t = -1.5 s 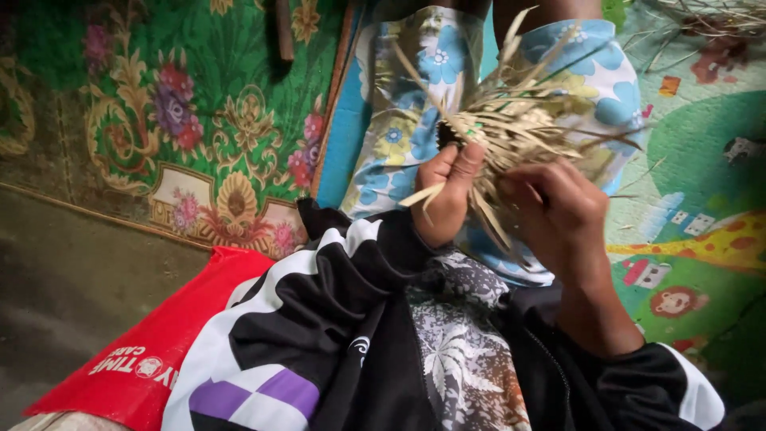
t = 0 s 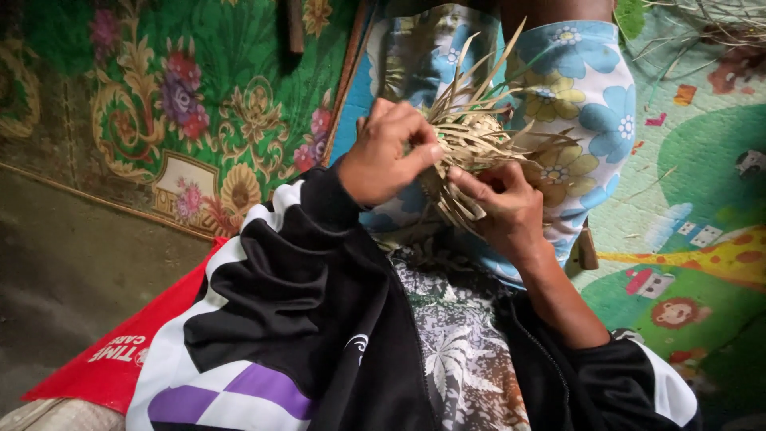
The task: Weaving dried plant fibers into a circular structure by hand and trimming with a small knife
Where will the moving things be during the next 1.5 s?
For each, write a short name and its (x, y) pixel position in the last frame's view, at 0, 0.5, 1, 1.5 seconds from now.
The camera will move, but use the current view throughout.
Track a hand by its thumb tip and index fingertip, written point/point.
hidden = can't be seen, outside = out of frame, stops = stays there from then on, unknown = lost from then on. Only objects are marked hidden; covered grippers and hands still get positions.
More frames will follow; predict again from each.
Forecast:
right hand: (459, 195)/(453, 176) (475, 182)/(469, 169) (467, 181)/(452, 160) (482, 182)/(452, 173)

